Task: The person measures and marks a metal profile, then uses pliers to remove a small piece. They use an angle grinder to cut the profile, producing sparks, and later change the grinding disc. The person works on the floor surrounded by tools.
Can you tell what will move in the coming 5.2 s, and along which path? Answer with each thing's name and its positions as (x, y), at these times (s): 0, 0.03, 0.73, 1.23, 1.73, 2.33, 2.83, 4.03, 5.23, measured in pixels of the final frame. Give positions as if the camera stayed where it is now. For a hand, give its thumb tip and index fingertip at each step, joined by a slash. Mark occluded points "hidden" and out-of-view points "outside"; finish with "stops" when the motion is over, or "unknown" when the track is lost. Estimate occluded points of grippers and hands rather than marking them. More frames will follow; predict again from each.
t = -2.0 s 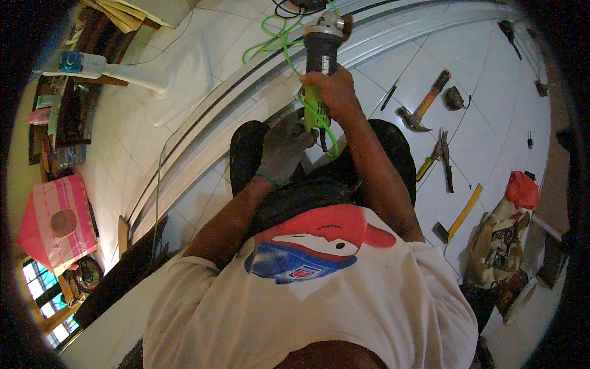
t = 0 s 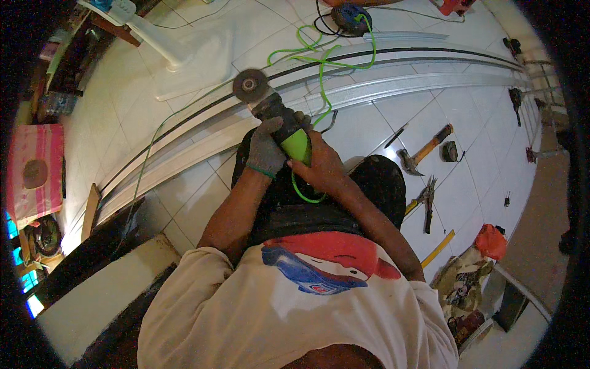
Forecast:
green and black angle grinder: (279, 123) (279, 123) (283, 122) (284, 123) (285, 124) (253, 124) (246, 115) (261, 126) (281, 130)
small worn cutting disc: (250, 85) (250, 85) (257, 85) (259, 85) (261, 84) (225, 91) (218, 84) (235, 86) (259, 85)
large dark cutting disc: hidden hidden hidden hidden hidden hidden hidden (459, 255) (368, 136)
round metal lock nut: (249, 84) (249, 84) (256, 84) (259, 85) (261, 83) hidden hidden hidden (259, 85)
left hand: (279, 123)/(293, 114) (279, 123)/(293, 114) (283, 123)/(294, 115) (284, 124)/(296, 116) (286, 125)/(300, 117) (242, 118)/(254, 116) (240, 104)/(249, 105) (255, 117)/(266, 118) (284, 128)/(289, 118)
right hand: (292, 164)/(307, 129) (291, 164)/(307, 129) (288, 165)/(309, 126) (290, 165)/(311, 126) (290, 165)/(310, 123) (263, 174)/(279, 137) (443, 228)/(444, 227) (460, 263)/(460, 263) (379, 137)/(386, 130)

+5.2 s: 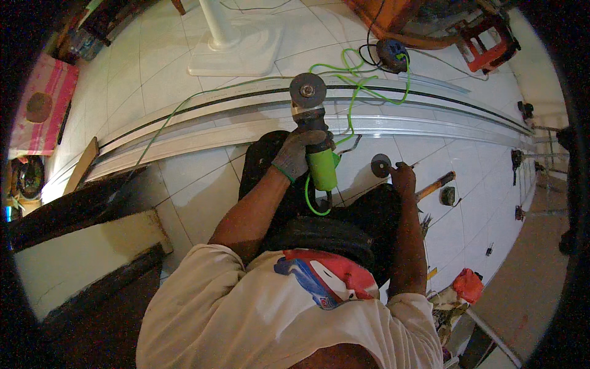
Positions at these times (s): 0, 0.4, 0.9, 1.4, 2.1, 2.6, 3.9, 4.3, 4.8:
green and black angle grinder: (315, 138) (317, 139) (321, 137) (328, 150) (322, 151) (313, 152) (301, 162) (301, 159) (298, 164)
small worn cutting disc: (307, 90) (309, 92) (316, 95) (341, 103) (339, 109) (331, 109) hidden (289, 100) (279, 106)
round metal lock nut: (307, 90) (309, 91) (318, 94) (345, 102) hidden hidden hidden (296, 106) (291, 105)
left hand: (320, 137)/(324, 130) (321, 137)/(326, 130) (327, 138)/(328, 132) (306, 110)/(341, 122) (305, 117)/(333, 125) (296, 117)/(325, 122) (273, 122)/(299, 116) (278, 112)/(298, 101) (278, 116)/(294, 99)
right hand: (390, 168)/(397, 164) (387, 173)/(391, 171) (320, 179)/(330, 155) (338, 192)/(327, 176) (340, 112)/(337, 97) (326, 114)/(330, 100) (294, 98)/(294, 96) (277, 109)/(287, 87) (287, 116)/(288, 99)

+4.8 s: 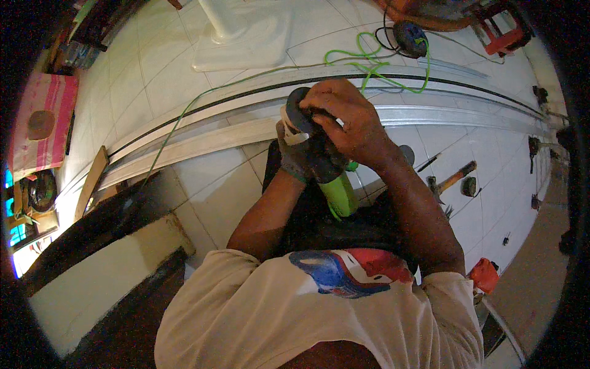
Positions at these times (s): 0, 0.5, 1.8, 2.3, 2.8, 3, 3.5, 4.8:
green and black angle grinder: (323, 166) (324, 166) (321, 165) (321, 168) (322, 165) (323, 166) (321, 164) (297, 171)
small worn cutting disc: (301, 110) (307, 111) (296, 108) (295, 112) (291, 111) (296, 111) (334, 104) (424, 167)
round metal lock nut: (312, 105) (308, 109) (297, 108) (298, 117) hidden hidden hidden hidden
left hand: (299, 117)/(313, 94) (290, 115)/(316, 93) (304, 111)/(311, 93) (293, 107)/(305, 93) (294, 107)/(318, 103) (299, 110)/(327, 113) (298, 117)/(328, 124) (276, 156)/(292, 165)
right hand: (311, 121)/(311, 102) (312, 122)/(313, 100) (309, 121)/(299, 93) (306, 117)/(286, 92) (305, 113)/(307, 87) (313, 105)/(312, 92) (350, 99)/(343, 95) (357, 145)/(355, 134)

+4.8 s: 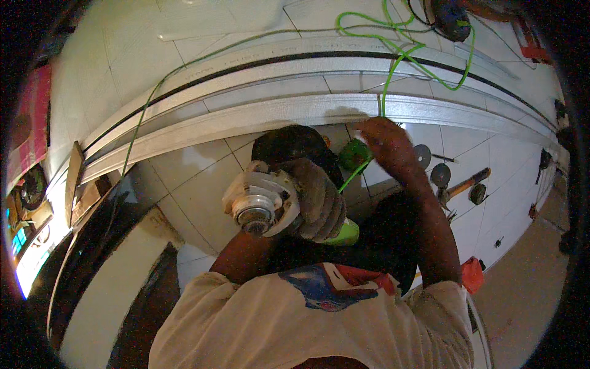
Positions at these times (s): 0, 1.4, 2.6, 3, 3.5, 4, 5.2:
green and black angle grinder: (290, 205) (314, 189) (321, 174) (317, 184) (314, 194) stops
large dark cutting disc: (421, 157) (421, 157) (421, 157) (421, 157) (421, 157) (421, 157) (437, 141)
small metal washer ring: hidden hidden (296, 150) (277, 141) (261, 146) (269, 117) (267, 122)
left hand: (263, 180)/(284, 198) (296, 134)/(325, 151) (304, 108)/(318, 126) (298, 115)/(313, 134) (295, 118)/(322, 131) (295, 119)/(333, 125) (297, 129)/(312, 143)
right hand: (368, 141)/(367, 126) (371, 193)/(370, 185) (315, 154)/(314, 140) (290, 147)/(294, 130) (276, 156)/(275, 135) (291, 153)/(296, 118) (447, 155)/(442, 151)

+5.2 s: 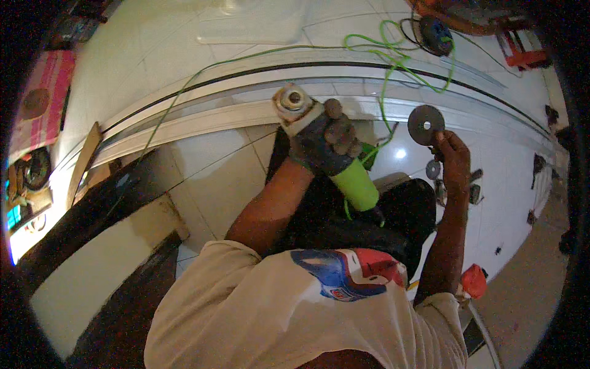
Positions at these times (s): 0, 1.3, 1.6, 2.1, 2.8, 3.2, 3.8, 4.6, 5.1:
large dark cutting disc: (426, 125) (287, 99) stops
left hand: (316, 105)/(328, 114) (316, 98)/(335, 110) (319, 100)/(336, 112) (310, 100)/(329, 116) (316, 98)/(330, 113) (314, 102)/(329, 121) (313, 99)/(326, 121) (310, 108)/(338, 102) (310, 105)/(332, 103)
right hand: (436, 137)/(432, 137) (311, 96)/(319, 95) (311, 95)/(315, 92) (311, 97)/(317, 96) (309, 96)/(316, 95) (310, 95)/(317, 95) (311, 96)/(317, 96) (343, 108)/(329, 91) (332, 116)/(325, 101)

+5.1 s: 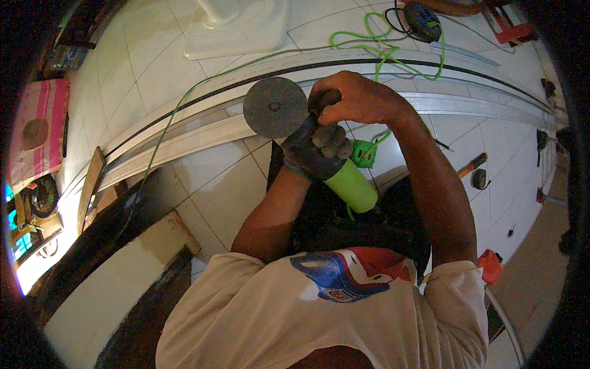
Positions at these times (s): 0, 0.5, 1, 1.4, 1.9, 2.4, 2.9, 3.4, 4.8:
large dark cutting disc: (275, 107) (277, 106) (290, 103) stops
round metal lock nut: (326, 100) (345, 95) (308, 88) (278, 103) stops
left hand: (301, 112)/(322, 108) (289, 126)/(337, 96) (311, 110)/(339, 100) (310, 104)/(330, 92) (304, 102)/(325, 87) (303, 101)/(325, 86) (306, 100)/(329, 85) stops
right hand: (324, 121)/(316, 105) (348, 96)/(339, 86) (318, 105)/(305, 77) (289, 110)/(278, 90) (286, 114)/(281, 92) (282, 111)/(287, 90) (286, 110)/(284, 90) (275, 118)/(289, 93) (306, 107)/(284, 88)

